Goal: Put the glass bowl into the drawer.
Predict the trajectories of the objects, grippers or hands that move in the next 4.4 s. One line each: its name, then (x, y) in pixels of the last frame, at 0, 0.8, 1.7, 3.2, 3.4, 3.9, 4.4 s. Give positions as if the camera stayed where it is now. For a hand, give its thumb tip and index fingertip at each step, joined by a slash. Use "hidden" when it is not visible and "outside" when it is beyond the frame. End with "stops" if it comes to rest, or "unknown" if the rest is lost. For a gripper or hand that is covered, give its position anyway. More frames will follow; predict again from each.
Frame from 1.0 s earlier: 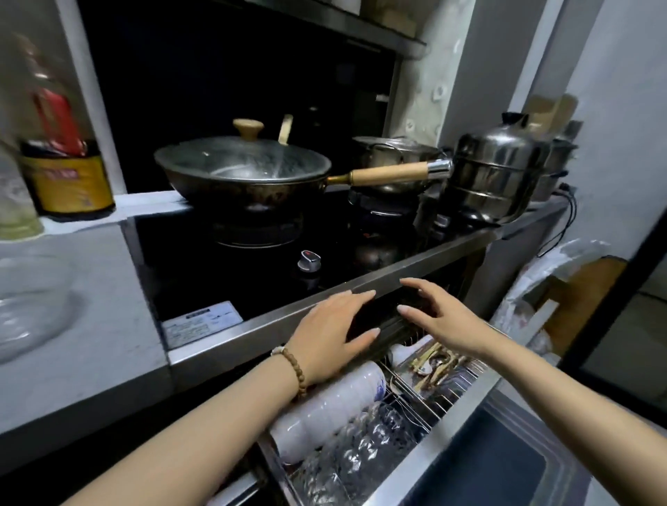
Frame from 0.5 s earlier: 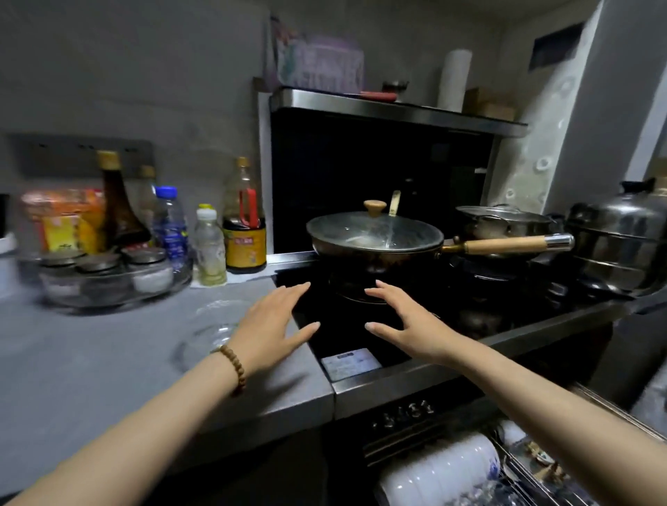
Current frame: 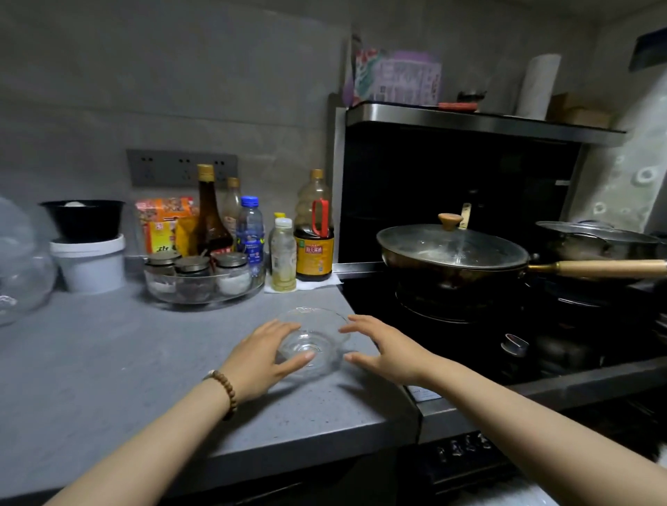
clear glass bowl: (311, 340) (327, 339) (663, 459) outside outside outside outside
left hand: (312, 355)/(304, 322) (328, 331)/(328, 342) (663, 412)/(664, 424) outside/(570, 495) outside/(570, 495) outside/(569, 493) outside/(570, 466)
right hand: (342, 353)/(337, 324) (336, 342)/(338, 339) outside outside outside outside outside/(626, 485)

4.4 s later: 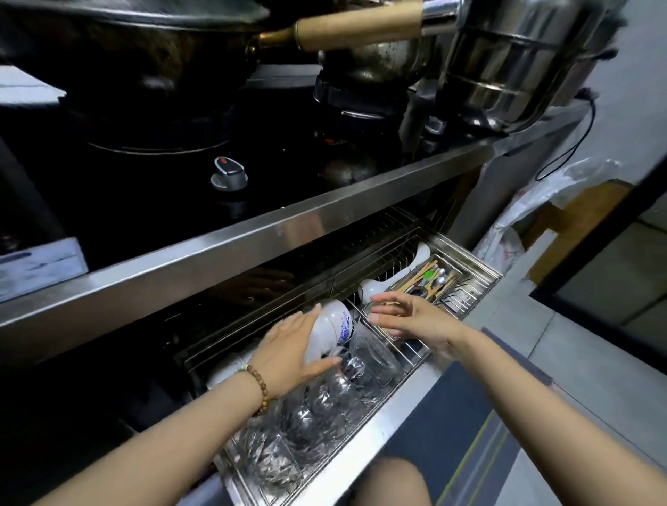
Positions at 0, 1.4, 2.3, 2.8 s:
metal dish rack drawer with black front: (365, 367) (334, 402) (326, 304) (317, 314)
left hand: (343, 358)/(321, 299) (187, 345)/(173, 238) stops
right hand: (370, 322)/(366, 301) (282, 401)/(364, 347) (230, 311)/(292, 268) (221, 314)/(292, 266)

